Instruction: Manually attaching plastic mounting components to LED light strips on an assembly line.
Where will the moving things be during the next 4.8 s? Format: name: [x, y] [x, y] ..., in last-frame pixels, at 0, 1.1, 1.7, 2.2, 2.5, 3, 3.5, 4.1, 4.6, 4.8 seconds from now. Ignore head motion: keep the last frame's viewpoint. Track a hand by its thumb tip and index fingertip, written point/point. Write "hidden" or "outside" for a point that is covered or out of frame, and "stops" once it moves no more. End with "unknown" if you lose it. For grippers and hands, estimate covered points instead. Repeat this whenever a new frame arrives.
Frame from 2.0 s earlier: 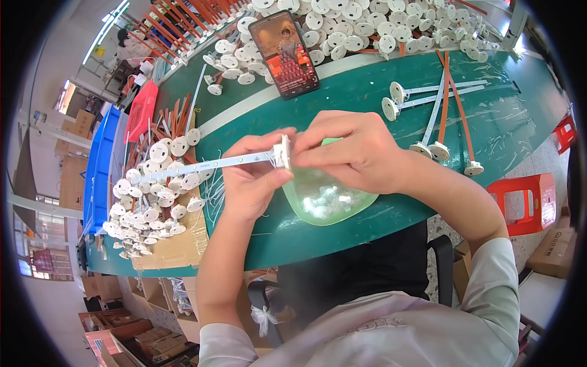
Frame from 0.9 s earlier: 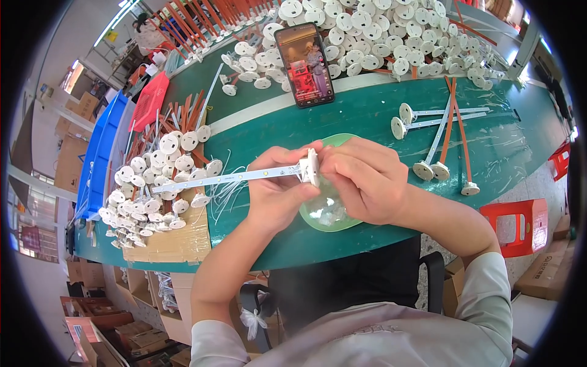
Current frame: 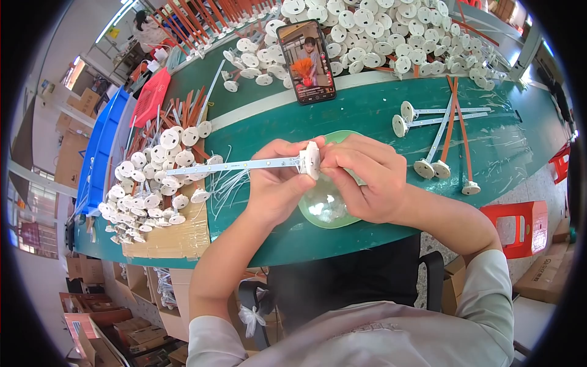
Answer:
LED strip with round white mount: [246, 165] [237, 158] [236, 150] [243, 152] [244, 154] [255, 156] [258, 158] [252, 203] [258, 185] [258, 182]
left hand: [307, 182]/[296, 149] [316, 177]/[304, 150] [308, 178]/[303, 147] [303, 168]/[294, 140] [308, 173]/[297, 144] [302, 173]/[295, 143] [290, 187]/[281, 143] [224, 192]/[227, 175] [270, 247]/[261, 177] [278, 240]/[267, 176]
right hand: [329, 165]/[329, 161] [328, 166]/[325, 165] [322, 166]/[321, 163] [323, 157]/[319, 152] [325, 160]/[325, 157] [323, 161]/[323, 158] [321, 173]/[325, 169] [316, 202]/[325, 190] [314, 200]/[328, 189] [315, 194]/[330, 185]

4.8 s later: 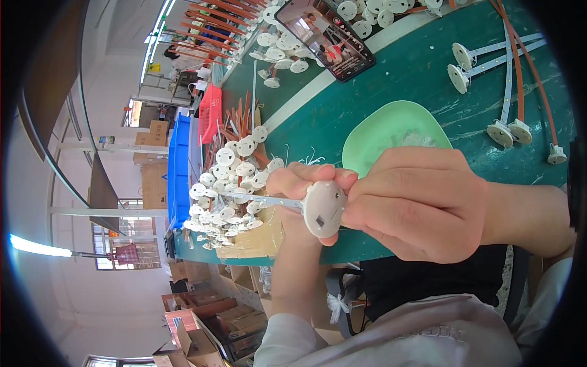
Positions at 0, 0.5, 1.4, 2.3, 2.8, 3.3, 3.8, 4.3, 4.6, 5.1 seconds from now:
LED strip with round white mount: [287, 203] [284, 202] [271, 202] [281, 171] [254, 172] [153, 159] hidden hidden hidden hidden
LED strip with round white mount: hidden hidden hidden hidden hidden hidden [185, 156] [169, 171] [185, 150] [292, 116]
left hand: [319, 256]/[292, 196] [324, 256]/[298, 193] [350, 236]/[321, 183] [339, 167]/[324, 145] [345, 153]/[316, 119] [167, 167]/[155, 161] [185, 160]/[182, 148] [219, 196]/[200, 181] [248, 192]/[231, 173] [348, 179]/[331, 149]
right hand: [348, 209]/[353, 205] [355, 209]/[354, 208] [365, 194]/[362, 197] [359, 149]/[353, 146] [354, 146]/[344, 134] [365, 146]/[366, 143] [368, 148]/[367, 144] [372, 146]/[371, 145] [375, 149]/[372, 146] [362, 172]/[343, 155]

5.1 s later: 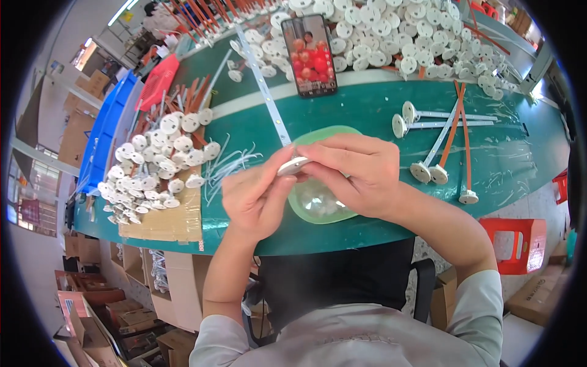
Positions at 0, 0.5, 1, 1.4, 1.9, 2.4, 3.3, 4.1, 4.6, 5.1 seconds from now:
LED strip with round white mount: [270, 102] [275, 121] [276, 116] [280, 113] [289, 105] [289, 103] [274, 96] [253, 107] [239, 129] [240, 233]
left hand: [291, 171]/[289, 140] [298, 170]/[290, 142] [298, 171]/[291, 144] [305, 171]/[293, 137] [291, 161]/[286, 165] [287, 162]/[287, 166] [299, 168]/[298, 141] [302, 171]/[299, 143] [280, 189]/[268, 158] [303, 225]/[276, 175]
right hand: [309, 166]/[303, 145] [310, 169]/[301, 149] [312, 169]/[303, 151] [316, 165]/[307, 146] [313, 156]/[305, 146] [313, 157]/[306, 147] [316, 159]/[311, 149] [312, 158]/[306, 145] [312, 168]/[300, 154] [304, 202]/[297, 194]

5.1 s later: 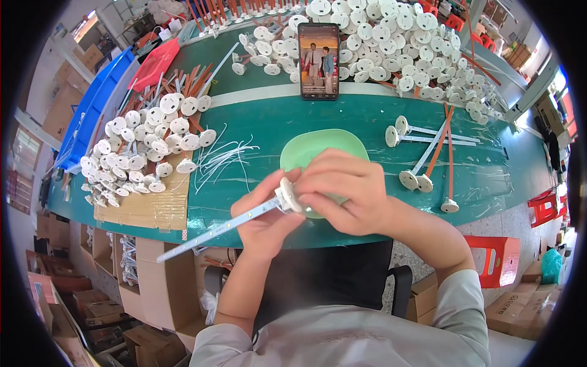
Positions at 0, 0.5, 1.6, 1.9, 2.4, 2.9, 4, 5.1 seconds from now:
LED strip with round white mount: [235, 222] [238, 233] [233, 232] [217, 219] [87, 94] hidden hidden hidden
left hand: [300, 218]/[277, 167] [302, 237]/[273, 185] [305, 235]/[280, 187] [287, 221]/[269, 173] [105, 111]/[99, 120] [108, 107]/[96, 108] [309, 201]/[309, 181] [307, 186]/[295, 177]
right hand: [305, 195]/[302, 185] [301, 214]/[299, 205] [303, 212]/[299, 209] [303, 210]/[299, 200] [302, 198]/[305, 193] [301, 198]/[301, 194] [309, 220]/[317, 191] [299, 213]/[304, 186]

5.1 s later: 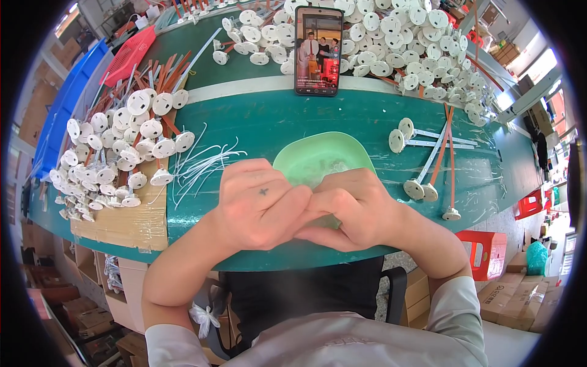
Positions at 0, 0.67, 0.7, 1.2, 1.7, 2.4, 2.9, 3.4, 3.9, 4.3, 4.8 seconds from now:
left hand: [308, 202]/[294, 194] [316, 209]/[304, 198] [316, 209]/[303, 198] [321, 236]/[310, 215] [329, 231]/[285, 221] [330, 221]/[313, 205] [318, 209]/[338, 193] stops
right hand: [298, 233]/[308, 208] [296, 241]/[313, 213] [296, 241]/[312, 213] [299, 240]/[311, 220] [302, 216]/[296, 217] [306, 205]/[293, 209] [311, 211]/[318, 198] [311, 211]/[320, 199] [309, 211]/[321, 198] [305, 215]/[323, 203] [303, 215]/[320, 202]

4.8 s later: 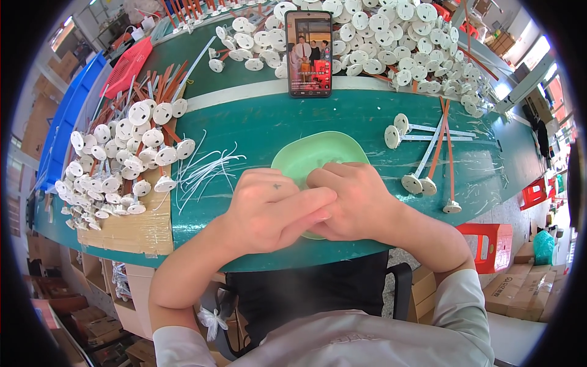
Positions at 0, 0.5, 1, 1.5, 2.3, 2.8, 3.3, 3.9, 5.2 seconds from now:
left hand: [316, 208]/[332, 194] [317, 207]/[328, 188] [312, 218]/[332, 185] [288, 190]/[313, 169] [293, 213]/[311, 200] [291, 215]/[305, 202] [258, 228]/[307, 205] [276, 227]/[299, 199] [316, 206]/[293, 184]
right hand: [303, 215]/[319, 201] [301, 217]/[312, 200] [308, 223]/[301, 211] [308, 209]/[301, 194] [298, 240]/[307, 237] [301, 244]/[301, 242] [298, 247]/[297, 239] [298, 242]/[298, 240] [298, 239]/[291, 219]

